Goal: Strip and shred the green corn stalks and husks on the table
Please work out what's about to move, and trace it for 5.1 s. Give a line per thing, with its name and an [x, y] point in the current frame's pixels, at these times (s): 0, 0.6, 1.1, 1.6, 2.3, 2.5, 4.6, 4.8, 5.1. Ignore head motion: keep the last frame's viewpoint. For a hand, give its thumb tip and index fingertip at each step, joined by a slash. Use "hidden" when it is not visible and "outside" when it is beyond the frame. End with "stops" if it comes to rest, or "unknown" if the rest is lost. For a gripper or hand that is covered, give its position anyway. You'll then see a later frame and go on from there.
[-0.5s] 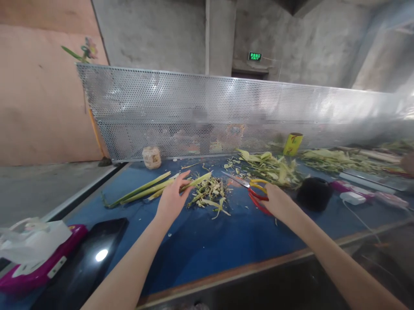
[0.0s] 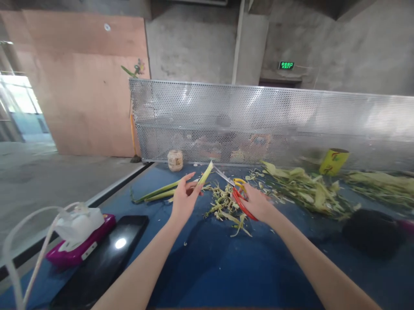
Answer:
red and yellow handled scissors: [238, 191] [243, 201] [244, 201] [244, 203] [243, 206] [242, 206] [277, 188] [283, 188] [293, 186]
pale green corn husk piece: [204, 177] [210, 180] [212, 183] [213, 183] [213, 182] [213, 183] [252, 161] [259, 159] [270, 158]
left hand: [202, 183]/[195, 174] [207, 188]/[201, 175] [208, 190]/[204, 176] [209, 190]/[205, 176] [209, 191]/[205, 178] [210, 192]/[207, 179] [237, 170]/[240, 148] [246, 161]/[248, 148] [257, 160]/[260, 149]
right hand: [233, 195]/[240, 193] [238, 205]/[246, 205] [239, 204]/[246, 207] [238, 205]/[245, 210] [237, 206]/[249, 213] [235, 207]/[249, 214] [263, 182]/[271, 198] [271, 177]/[270, 194] [283, 179]/[282, 195]

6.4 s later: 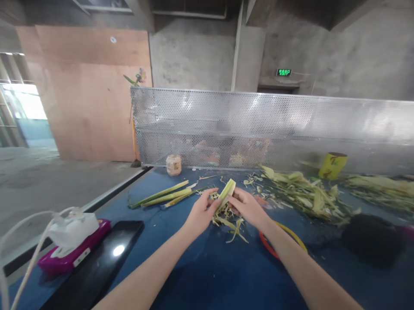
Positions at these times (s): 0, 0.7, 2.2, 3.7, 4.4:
pale green corn husk piece: [226, 193] [224, 198] [230, 215] [223, 227] [222, 229]
left hand: [220, 199]/[219, 190] [217, 205]/[216, 181] [217, 197]/[210, 180] [220, 207]/[211, 184] [222, 207]/[214, 185]
right hand: [227, 196]/[227, 199] [225, 205]/[229, 214] [230, 210]/[236, 213] [221, 208]/[222, 210] [223, 207]/[222, 211]

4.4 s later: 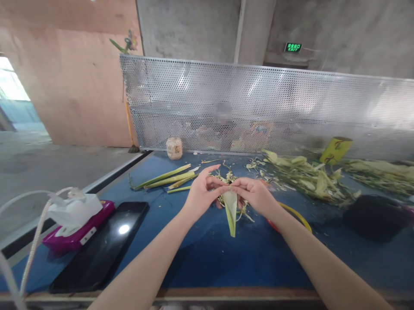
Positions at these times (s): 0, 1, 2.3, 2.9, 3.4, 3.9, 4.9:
right hand: [230, 188]/[229, 192] [230, 188]/[231, 199] [229, 189]/[232, 202] stops

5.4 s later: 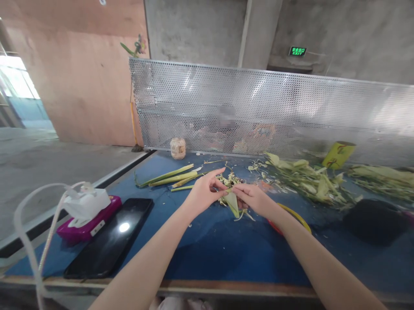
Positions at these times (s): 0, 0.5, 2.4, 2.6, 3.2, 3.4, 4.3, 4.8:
red and yellow handled scissors: [289, 217] [289, 217] [284, 201] [275, 204] [241, 213] [240, 213] [244, 218] [246, 219]
pale green corn husk piece: [232, 202] [228, 204] [219, 171] [218, 168] [223, 169] [222, 169] [228, 178] [230, 175]
left hand: [229, 192]/[225, 169] [229, 194]/[226, 172] [216, 172]/[206, 166] [215, 171]/[206, 168] [218, 174]/[208, 171] [218, 174]/[209, 171] [224, 181]/[216, 168] [225, 180]/[219, 168]
right hand: [232, 190]/[237, 202] [230, 193]/[237, 204] [279, 202]/[287, 205] unknown

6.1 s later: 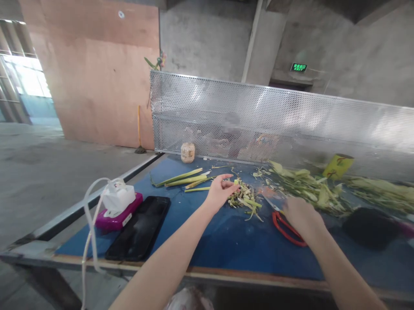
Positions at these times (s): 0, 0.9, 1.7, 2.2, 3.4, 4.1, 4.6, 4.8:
red and yellow handled scissors: [283, 221] [293, 215] stops
thin pale husk strip: hidden [255, 211] [246, 176] [247, 180] [243, 179] [243, 184] stops
right hand: [279, 207]/[282, 208] [254, 209]/[252, 207] [249, 179]/[247, 175] [246, 188]/[245, 180] [242, 189]/[244, 185] [246, 186]/[242, 185] [246, 185]/[244, 183] [248, 182]/[247, 181]

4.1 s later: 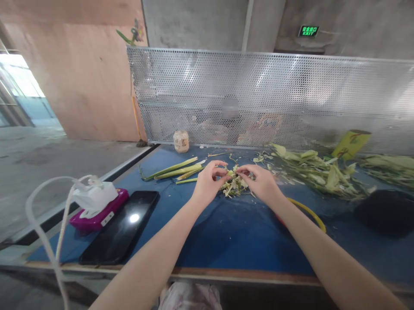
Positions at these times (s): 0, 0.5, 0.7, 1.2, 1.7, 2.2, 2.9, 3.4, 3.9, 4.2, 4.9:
thin pale husk strip: [237, 173] [238, 174] [240, 172] [240, 172] [239, 171] [233, 189] [233, 178] [236, 174] [236, 175] hidden hidden
left hand: [231, 176]/[228, 170] [233, 181]/[225, 170] [235, 183]/[225, 170] [237, 182]/[227, 166] [234, 179]/[225, 165] [233, 179]/[224, 166] [233, 175]/[225, 165] [233, 177]/[222, 160] [232, 175]/[223, 158] [236, 185]/[235, 166] [229, 179]/[230, 163]
right hand: [240, 174]/[236, 173] [240, 174]/[239, 172] [242, 170]/[241, 169] [244, 168]/[244, 166] [245, 168]/[245, 166] [239, 178]/[235, 178] [233, 184]/[230, 171] [234, 179]/[235, 169] [236, 176]/[242, 175] [236, 176]/[242, 176] [235, 179]/[232, 175]

